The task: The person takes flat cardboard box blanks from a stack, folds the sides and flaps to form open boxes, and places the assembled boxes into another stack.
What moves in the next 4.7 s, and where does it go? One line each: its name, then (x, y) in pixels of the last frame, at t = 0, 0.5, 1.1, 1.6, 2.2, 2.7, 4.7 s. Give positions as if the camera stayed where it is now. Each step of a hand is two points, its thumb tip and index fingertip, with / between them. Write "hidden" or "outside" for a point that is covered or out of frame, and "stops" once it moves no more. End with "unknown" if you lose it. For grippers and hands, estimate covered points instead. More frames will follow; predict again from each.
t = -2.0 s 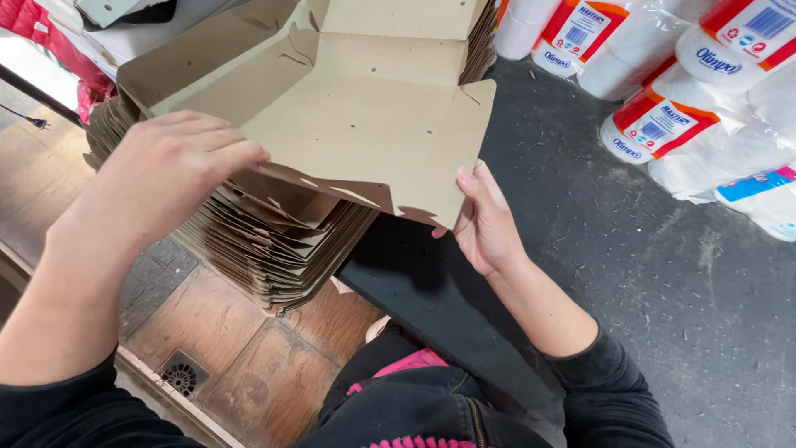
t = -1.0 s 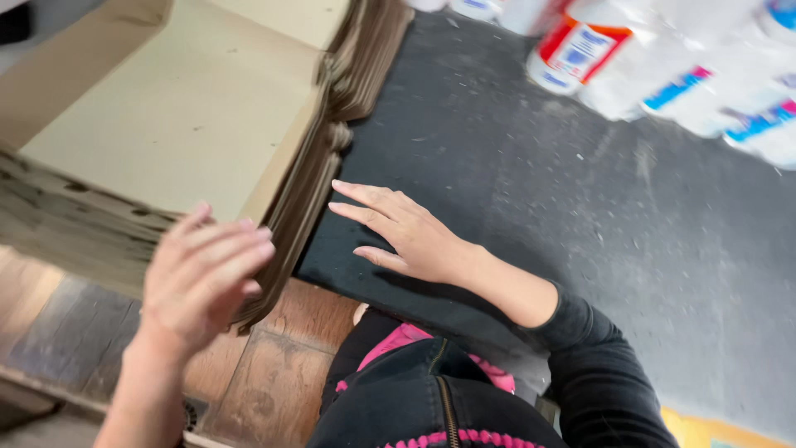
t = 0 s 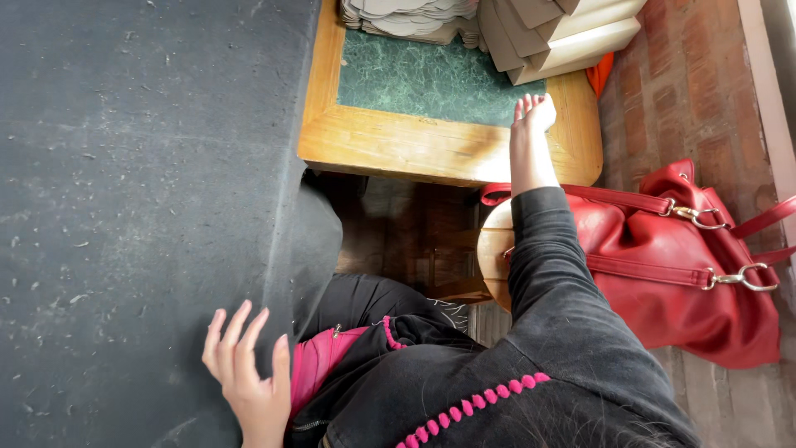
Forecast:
stack of folded cardboard boxes: (560, 31) (567, 23) (573, 6) (572, 25) (337, 55) (21, 41) outside
left hand: (278, 337)/(263, 317) (244, 373)/(226, 348) (198, 389)/(212, 366) (244, 372)/(210, 340) (224, 396)/(196, 360) outside/(89, 447) outside
right hand: (548, 97)/(539, 94) (548, 73)/(554, 90) (551, 82)/(580, 93) (551, 116)/(557, 117) (435, 86)/(432, 63) (200, 67)/(187, 63) outside

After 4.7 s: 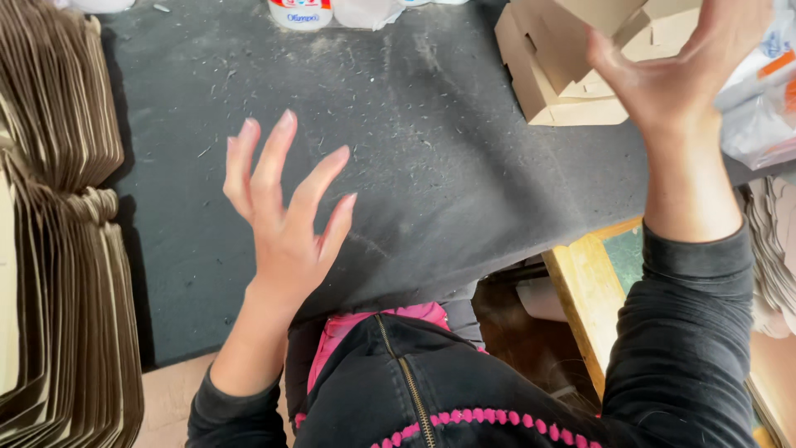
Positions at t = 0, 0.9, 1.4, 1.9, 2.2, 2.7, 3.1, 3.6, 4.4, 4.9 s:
brown cardboard clamshell box: (634, 19) (348, 62) (341, 31) (345, 70) (344, 76) (343, 83) (345, 80) (338, 86) (340, 112) (369, 94)
left hand: (344, 188)/(345, 156) (340, 103)/(356, 66) (304, 117)/(297, 93) (319, 160)/(302, 113) (321, 169)/(291, 119) (322, 174)/(293, 130) (320, 171)/(287, 123) (290, 153)/(287, 162) (298, 251)/(311, 235) (241, 198)/(257, 179)
right hand: (602, 14)/outside (449, 81)/(463, 27) (444, 12)/outside outside (453, 62)/(455, 71) (444, 94)/(448, 111) (454, 153)/(463, 95) (429, 164)/(448, 125) (425, 14)/(428, 24) (504, 89)/(489, 73)

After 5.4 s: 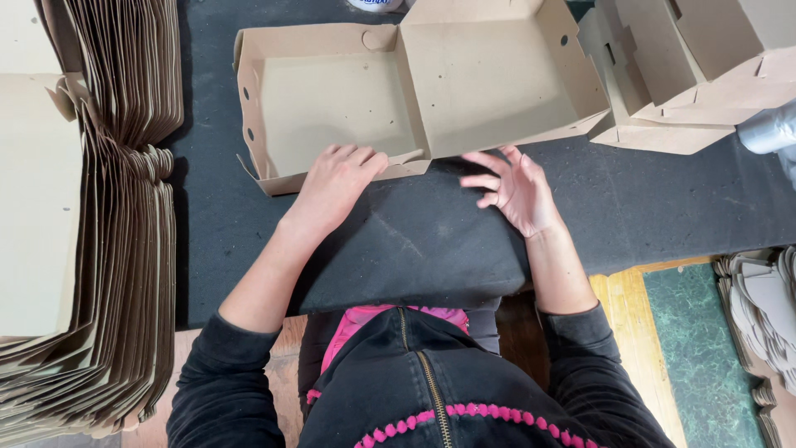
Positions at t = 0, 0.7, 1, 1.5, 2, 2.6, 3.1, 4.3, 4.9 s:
brown cardboard clamshell box: (417, 93) (406, 97) (411, 95) (394, 103) (359, 116) (355, 120) (360, 111) hidden (300, 92)
left hand: (374, 173)/(371, 176) (367, 166)/(385, 164) (367, 166)/(385, 163) (331, 173)/(353, 168) (360, 185)/(360, 173) (451, 177)/(476, 172) (451, 165)/(480, 159) unknown
right hand: (518, 164)/(483, 150) (405, 168)/(394, 169) (427, 163)/(414, 165) (477, 174)/(474, 156) (454, 184)/(446, 178) (521, 162)/(520, 155) (536, 157)/(523, 161) (612, 151)/(623, 141) (335, 225)/(329, 157)

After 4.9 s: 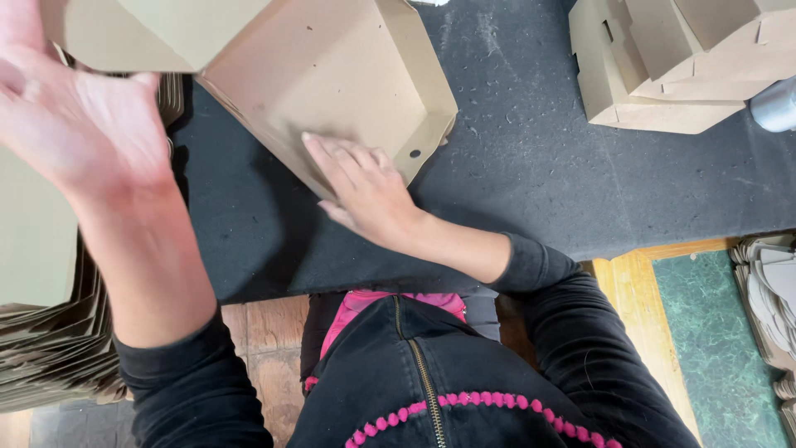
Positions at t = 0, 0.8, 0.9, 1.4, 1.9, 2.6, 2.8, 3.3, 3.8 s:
brown cardboard clamshell box: (274, 68) (376, 74) (376, 69) (384, 64) (393, 77) (382, 87) (384, 83) (384, 77) (400, 87)
left hand: outside (375, 162)/(375, 141) (396, 149)/(401, 140) (418, 131)/(413, 134) (341, 159)/(333, 155) (248, 151)/(251, 151) (231, 152)/(228, 150) (203, 158)/(195, 143) (310, 192)/(293, 167)
right hand: (324, 207)/(310, 136) (483, 128)/(487, 129) (480, 127)/(487, 128) (482, 129)/(485, 126) (524, 133)/(528, 127) (337, 133)/(317, 126) (339, 132)/(324, 129) (351, 199)/(344, 180) (487, 30)/outside

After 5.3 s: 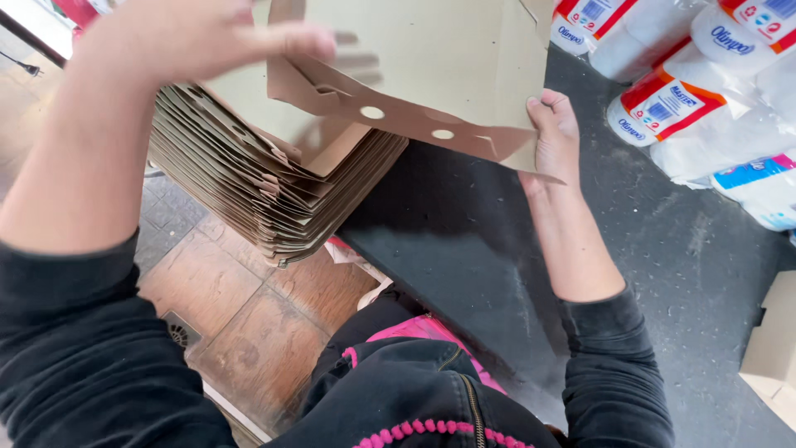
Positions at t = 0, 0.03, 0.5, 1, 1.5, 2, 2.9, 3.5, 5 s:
brown cardboard clamshell box: (423, 56) (412, 54) (308, 44) (311, 64) (446, 104) stops
brown cardboard clamshell box: outside outside outside outside outside outside outside (651, 228) (643, 236)
left hand: (337, 46)/(234, 37) (328, 84)/(270, 58) (182, 55)/(191, 63) (202, 107)/(190, 58) (512, 326)/(539, 316) (556, 366)/(582, 366) (687, 287)/(726, 267) (648, 256)/(667, 248) (563, 253)/(603, 205)
right hand: (533, 100)/(539, 96) (524, 98)/(529, 95) (374, 150)/(384, 92) (343, 212)/(340, 152) (679, 260)/(725, 245) outside outside (764, 342)/outside (743, 343)/(771, 349)

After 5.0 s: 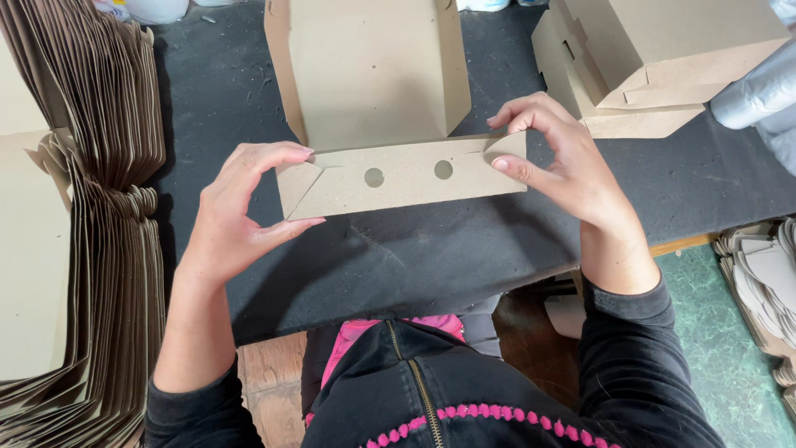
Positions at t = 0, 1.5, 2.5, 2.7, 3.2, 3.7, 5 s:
brown cardboard clamshell box: (386, 131) (386, 168) (407, 127) (404, 129) (404, 126) (362, 147) (354, 139)
left hand: (325, 218)/(302, 158) (335, 315)/(347, 273) (361, 210)/(364, 211) (359, 204)/(370, 205) (353, 206)/(373, 197) (294, 220)/(313, 211) (435, 184)/(444, 183)
right hand: (496, 158)/(515, 145) (489, 89)/(490, 73) (466, 205)/(447, 191) (416, 217)/(401, 201) (411, 197)/(404, 196) (466, 202)/(461, 192) (557, 176)/(536, 189)

